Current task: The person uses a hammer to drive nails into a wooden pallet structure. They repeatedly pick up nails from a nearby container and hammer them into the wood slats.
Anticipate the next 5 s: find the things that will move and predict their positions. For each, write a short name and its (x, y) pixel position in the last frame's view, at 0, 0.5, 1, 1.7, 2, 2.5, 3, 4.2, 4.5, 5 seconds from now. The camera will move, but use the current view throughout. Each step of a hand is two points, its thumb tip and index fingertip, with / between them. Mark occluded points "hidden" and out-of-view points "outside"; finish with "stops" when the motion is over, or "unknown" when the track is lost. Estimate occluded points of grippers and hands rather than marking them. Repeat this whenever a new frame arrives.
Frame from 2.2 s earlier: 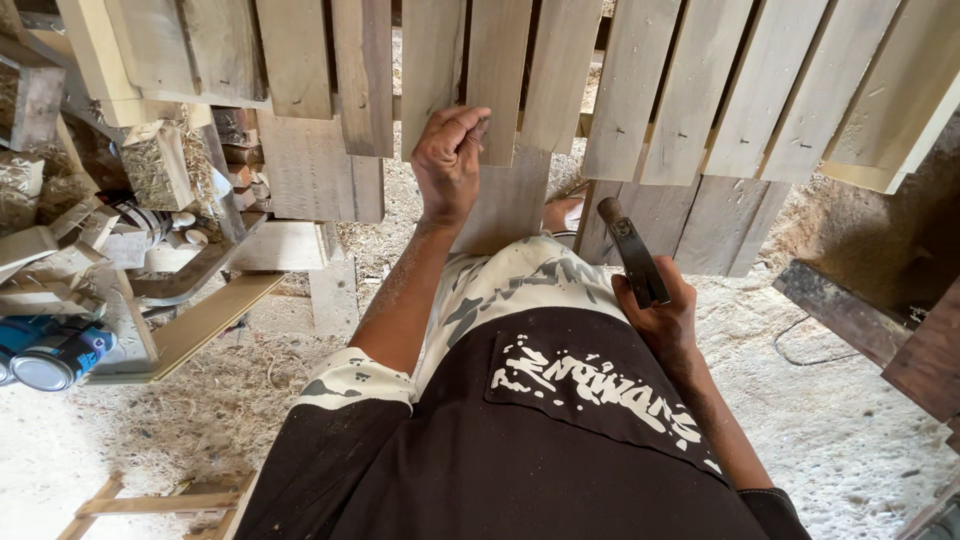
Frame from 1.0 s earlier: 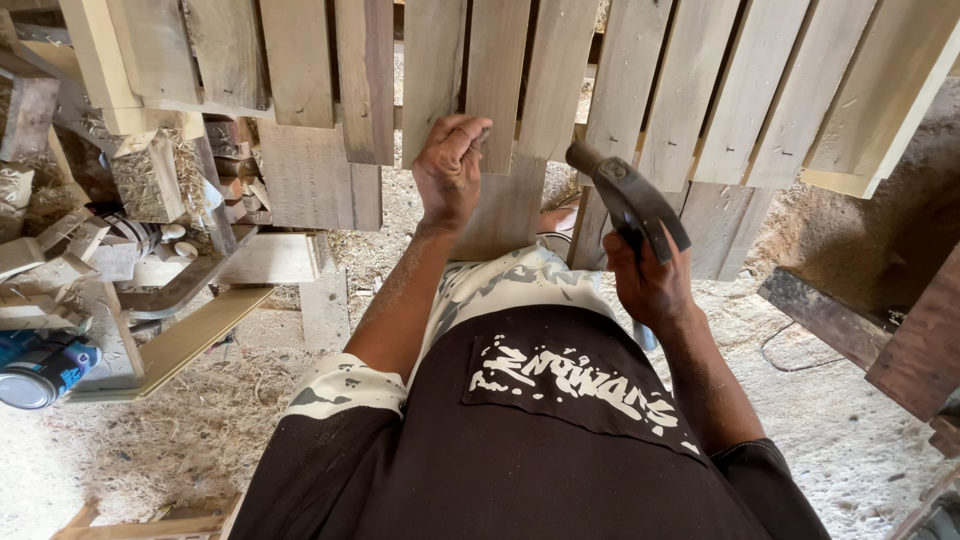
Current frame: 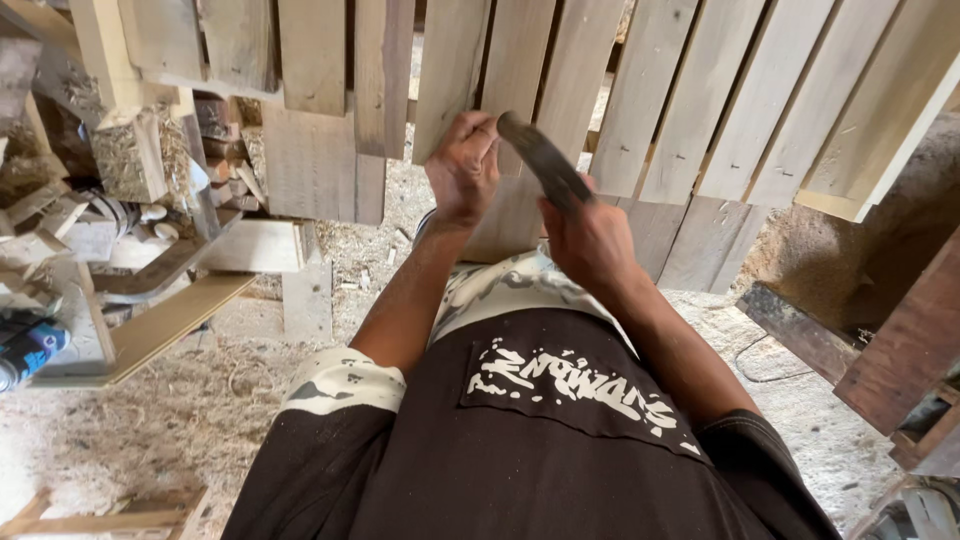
claw hammer: (547, 165) (682, 204) (674, 228) (667, 243) (671, 234) (646, 219) (715, 220) (612, 181) (692, 203) (751, 230)
left hand: (497, 119)/(502, 115) (473, 179)/(473, 177) (478, 162)/(473, 153) (477, 168)/(472, 158) (480, 160)/(473, 152) (481, 157)/(474, 148) (476, 155)/(477, 152) (497, 169)/(488, 141) (502, 180)/(501, 167) (561, 163)/(554, 163)
right hand: (549, 198)/(559, 177) (661, 231)/(652, 222) (655, 252)/(651, 244) (650, 269)/(653, 262) (650, 262)/(651, 256) (635, 253)/(644, 241) (688, 259)/(692, 248) (605, 235)/(617, 198) (673, 247)/(678, 226) (721, 274)/(713, 269)

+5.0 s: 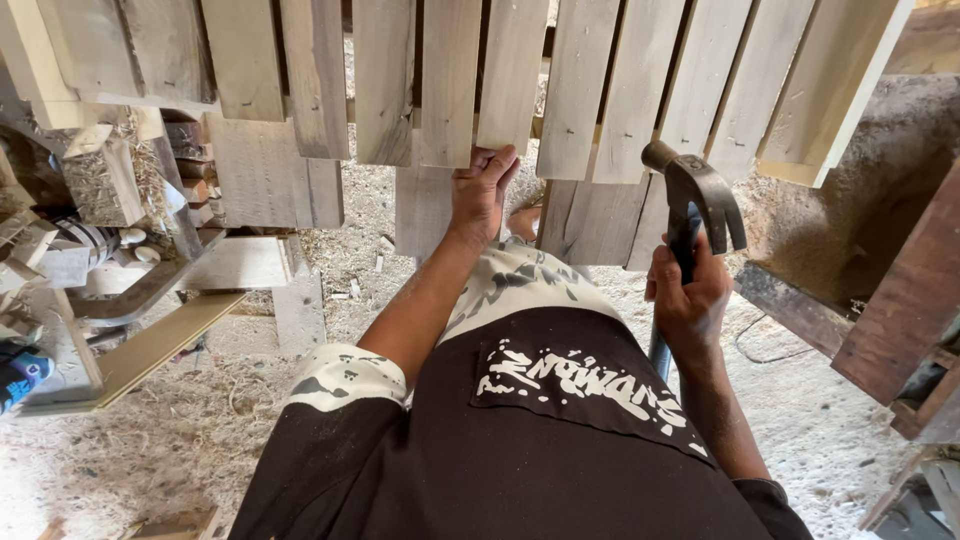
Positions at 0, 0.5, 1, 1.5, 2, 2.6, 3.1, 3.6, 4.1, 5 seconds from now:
claw hammer: (691, 198) (706, 185) (707, 182) (702, 177) (662, 175) (556, 139) (564, 132) (567, 131) (552, 128) (585, 167)
left hand: (509, 151)/(502, 152) (513, 151)/(511, 149) (516, 155)/(516, 150) (518, 154)/(516, 151) (519, 152)/(517, 146) (524, 150)/(523, 146) (526, 156)/(526, 148) (458, 153)/(457, 147) stops
right hand: (667, 245)/(660, 241) (678, 240)/(674, 235) (679, 234)/(674, 231) (672, 230)/(670, 226) (642, 226)/(638, 221) (555, 188)/(570, 181) (565, 182)/(585, 165) (568, 181)/(584, 154) (553, 193)/(558, 159) (531, 198)/(539, 174)

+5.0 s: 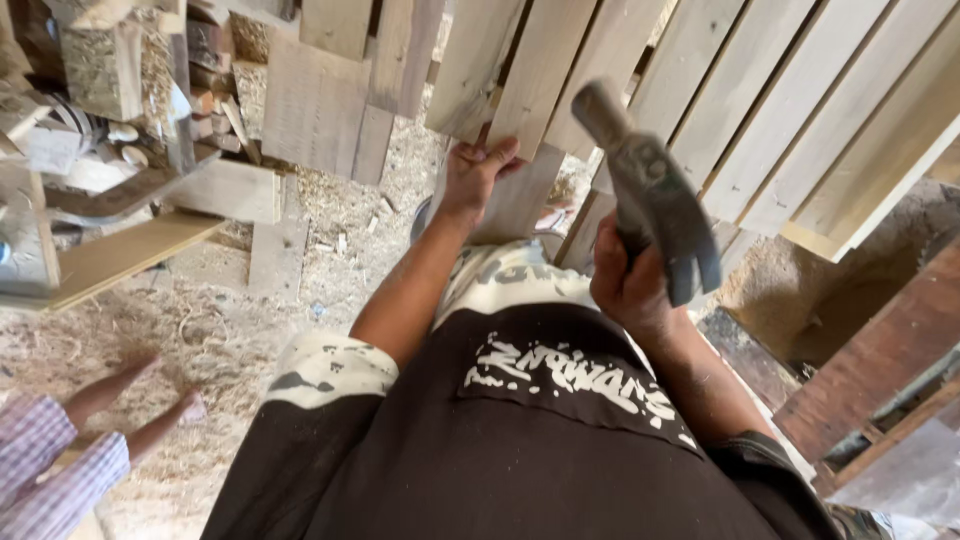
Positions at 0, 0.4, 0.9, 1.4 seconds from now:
claw hammer: (648, 192) (636, 177) (606, 191) (656, 251)
left hand: (509, 144)/(510, 144) (507, 143)/(507, 147) (508, 141)/(511, 140) (506, 196)/(508, 197)
right hand: (586, 208)/(601, 187) (589, 215)/(608, 186) (574, 212)/(587, 201) (632, 272)/(647, 271)

